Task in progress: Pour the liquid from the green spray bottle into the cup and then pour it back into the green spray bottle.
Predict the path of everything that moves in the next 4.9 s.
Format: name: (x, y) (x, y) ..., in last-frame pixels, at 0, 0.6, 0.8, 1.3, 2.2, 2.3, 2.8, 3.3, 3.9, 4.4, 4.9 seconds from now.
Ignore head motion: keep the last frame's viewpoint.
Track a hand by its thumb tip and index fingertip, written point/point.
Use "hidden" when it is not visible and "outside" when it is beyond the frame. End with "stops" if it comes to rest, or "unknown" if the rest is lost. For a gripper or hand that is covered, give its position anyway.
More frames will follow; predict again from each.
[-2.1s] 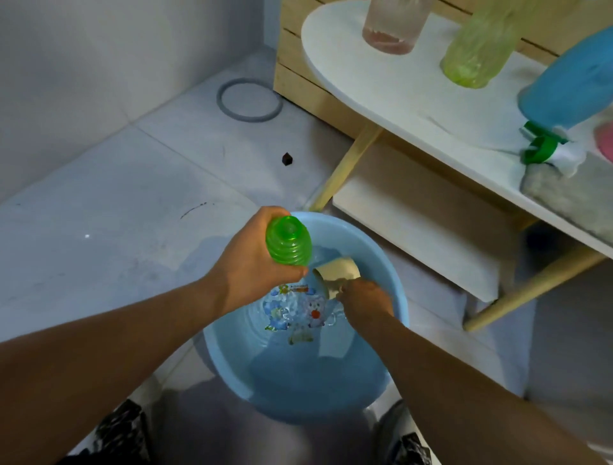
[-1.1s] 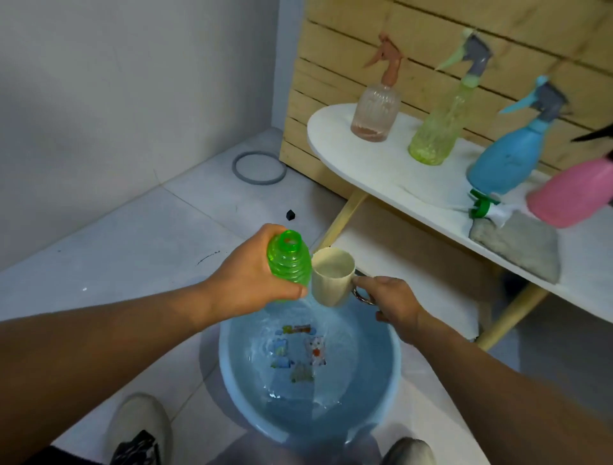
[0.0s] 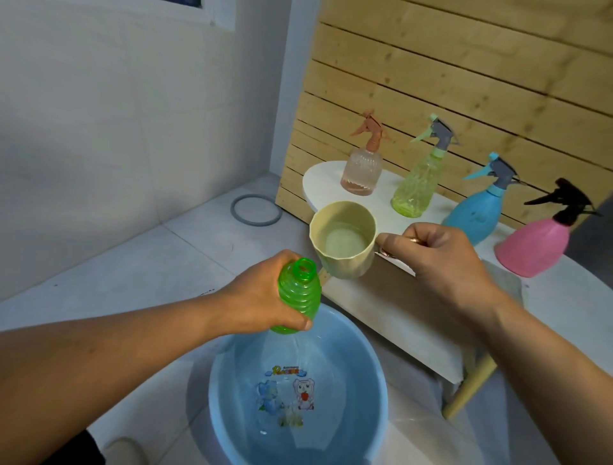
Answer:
green ribbed spray bottle: (298, 293) (300, 298) (300, 299) (300, 301) stops
left hand: (313, 326)/(311, 269) (314, 330)/(311, 271) (314, 332)/(312, 272) (315, 333)/(311, 275) (317, 335)/(313, 279) stops
right hand: (380, 234)/(406, 259) (375, 240)/(398, 257) (376, 238)/(398, 256) (375, 240)/(400, 257) (376, 238)/(407, 261) (376, 240)/(407, 261) (377, 238)/(405, 261) (377, 239)/(405, 261) (373, 239)/(396, 257) stops

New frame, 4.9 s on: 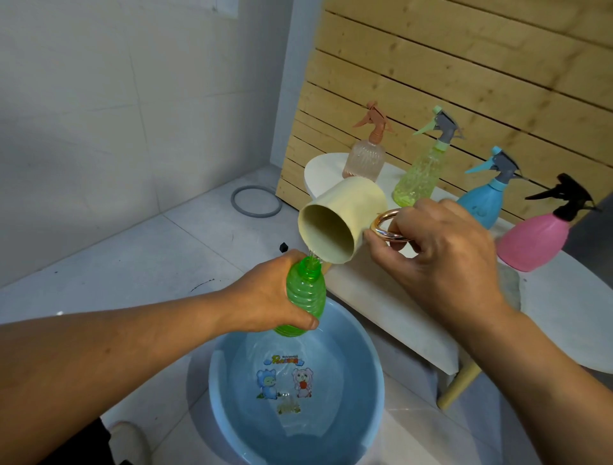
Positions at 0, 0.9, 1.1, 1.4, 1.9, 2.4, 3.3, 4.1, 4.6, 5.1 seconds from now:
green ribbed spray bottle: (305, 293) (303, 278) (301, 271) (291, 270) (283, 272) (286, 267) (303, 270) (305, 270) (301, 262) (297, 266)
cream cup with metal ring handle: (341, 221) (340, 256) (336, 298) (327, 351) (310, 354) (337, 285) (336, 218) (334, 219) (332, 258) (318, 338)
left hand: (321, 326)/(318, 268) (321, 308)/(315, 251) (319, 301)/(312, 247) (308, 299)/(300, 248) (300, 298)/(289, 253) (299, 294)/(290, 246) (314, 301)/(308, 250) (319, 301)/(312, 244) (319, 291)/(306, 237) (315, 294)/(302, 245)
right hand: (373, 226)/(399, 243) (369, 245)/(374, 270) (351, 299)/(350, 311) (340, 356)/(340, 362) (322, 356)/(326, 372) (363, 280)/(379, 296) (373, 213)/(401, 237) (370, 212)/(393, 238) (359, 262)/(359, 282) (334, 361)/(333, 356)

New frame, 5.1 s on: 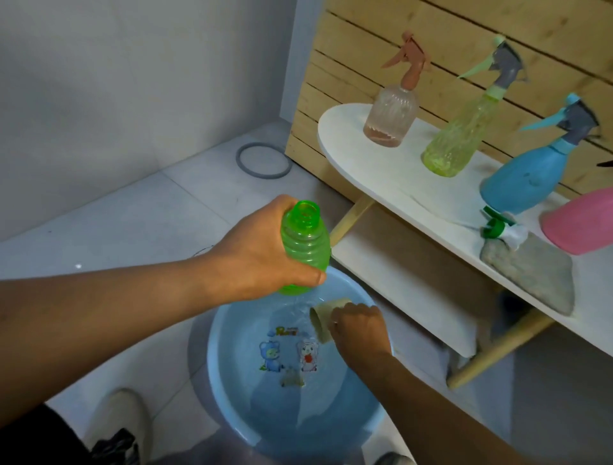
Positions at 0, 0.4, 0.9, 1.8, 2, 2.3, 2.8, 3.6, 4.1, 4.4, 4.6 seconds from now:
green ribbed spray bottle: (306, 244) (301, 243) (318, 257) (309, 238) (309, 239) (309, 241) (310, 243) (319, 246) (346, 207) (350, 204) (356, 209)
cream cup with metal ring handle: (327, 319) (345, 294) (377, 171) (371, 140) (371, 139) (370, 140) (372, 141) (407, 105) stops
left hand: (326, 279)/(313, 216) (320, 281)/(307, 220) (336, 296)/(328, 232) (330, 275)/(317, 210) (330, 276)/(316, 212) (330, 278)/(319, 214) (328, 281)/(318, 220) (342, 290)/(331, 219) (376, 270)/(348, 181) (390, 265)/(358, 173) (392, 270)/(359, 174)
right hand: (342, 341)/(342, 337) (361, 341)/(353, 332) (435, 181)/(421, 199) (409, 149)/(400, 165) (408, 151)/(399, 163) (408, 152)/(397, 163) (415, 142)/(409, 156) (316, 223)/(325, 208) (354, 151)/(359, 161) (518, 193)/(538, 203) (507, 204)/(523, 233)

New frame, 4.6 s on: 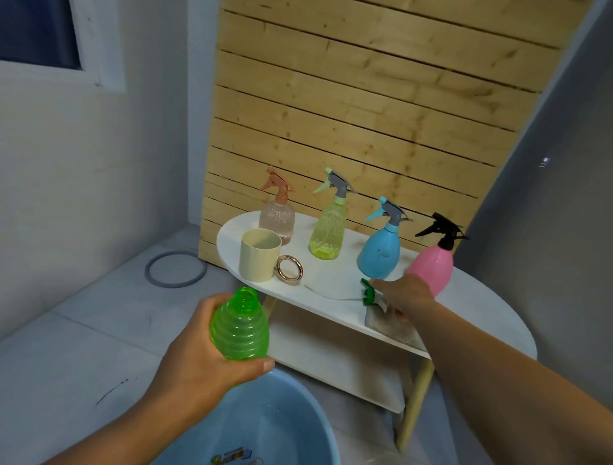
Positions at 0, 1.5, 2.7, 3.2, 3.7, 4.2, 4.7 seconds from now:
green ribbed spray bottle: (239, 330) (232, 337) (245, 335) (246, 325) (243, 324) (284, 286) (354, 256)
white and green spray head: (375, 295) (287, 153) (239, 263) (247, 255) (250, 261) (283, 216) (357, 209)
left hand: (275, 375)/(239, 299) (268, 384)/(237, 306) (277, 377)/(252, 301) (281, 360)/(249, 293) (280, 360)/(244, 294) (316, 315)/(285, 254) (377, 280)/(353, 240)
right hand: (370, 277)/(387, 295) (278, 169)/(302, 154) (248, 297)/(237, 255) (250, 295)/(244, 268) (236, 296)/(244, 277) (297, 248)/(288, 236) (356, 234)/(364, 224)

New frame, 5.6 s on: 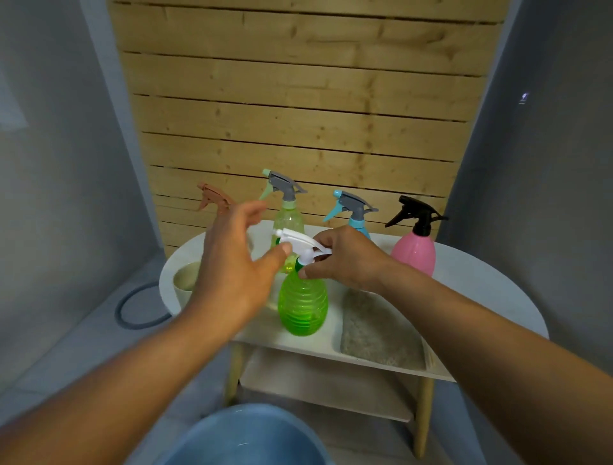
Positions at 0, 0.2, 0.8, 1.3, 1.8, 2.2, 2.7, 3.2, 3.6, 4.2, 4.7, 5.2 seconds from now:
green ribbed spray bottle: (303, 303) (303, 302) (305, 301) (307, 298) (309, 297) (311, 298) (315, 296) (316, 295) (313, 294) (410, 213) (498, 226) (484, 271)
white and green spray head: (301, 248) (302, 248) (299, 246) (301, 240) (298, 241) (300, 240) (301, 237) (303, 243) (307, 241) (414, 133) (512, 157) (497, 221)
left hand: (290, 247)/(267, 203) (300, 242)/(309, 223) (293, 298)/(263, 267) (325, 303)/(308, 271) (325, 317)/(312, 272) (329, 309)/(319, 268) (327, 311)/(313, 266) (334, 304)/(312, 271) (334, 301)/(310, 268) (439, 223)/(409, 182) (501, 249)/(479, 209) (426, 307)/(438, 287)
right hand: (298, 274)/(312, 265) (299, 273)/(309, 264) (299, 268)/(303, 255) (302, 267)/(321, 261) (297, 268)/(326, 260) (299, 263)/(328, 260) (298, 259)/(333, 258) (308, 261)/(332, 258) (301, 262)/(315, 256) (407, 139)/(412, 138) (506, 165)/(506, 160) (494, 229)/(491, 222)

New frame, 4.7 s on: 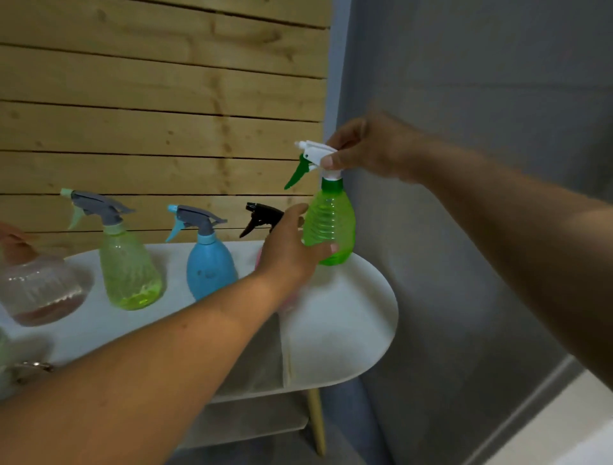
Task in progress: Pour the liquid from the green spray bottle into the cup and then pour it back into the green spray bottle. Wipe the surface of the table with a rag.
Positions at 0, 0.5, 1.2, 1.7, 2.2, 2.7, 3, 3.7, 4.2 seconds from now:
green ribbed spray bottle: (329, 225) (337, 267) (332, 271) (332, 271) (332, 271) (334, 268) (350, 226) (341, 272) (337, 268)
white and green spray head: (318, 158) (335, 219) (331, 224) (331, 224) (331, 224) (344, 223) (356, 178) (346, 226) (342, 223)
grey rag: (257, 360) (257, 360) (257, 360) (231, 353) (286, 342) (320, 340) (328, 289) (320, 355) (319, 354)
left hand: (336, 247)/(315, 209) (287, 316)/(299, 291) (271, 340)/(285, 309) (179, 311)/(201, 282) (315, 236)/(328, 198) (338, 226)/(342, 217) (350, 178)/(351, 171) (339, 227)/(340, 220) (336, 226)/(338, 217)
right hand: (323, 165)/(325, 160) (339, 225)/(337, 219) (328, 221)/(336, 203) (209, 349)/(204, 328) (274, 365)/(270, 339) (306, 358)/(309, 339) (322, 294)/(314, 275) (313, 385)/(298, 372) (305, 379)/(295, 364)

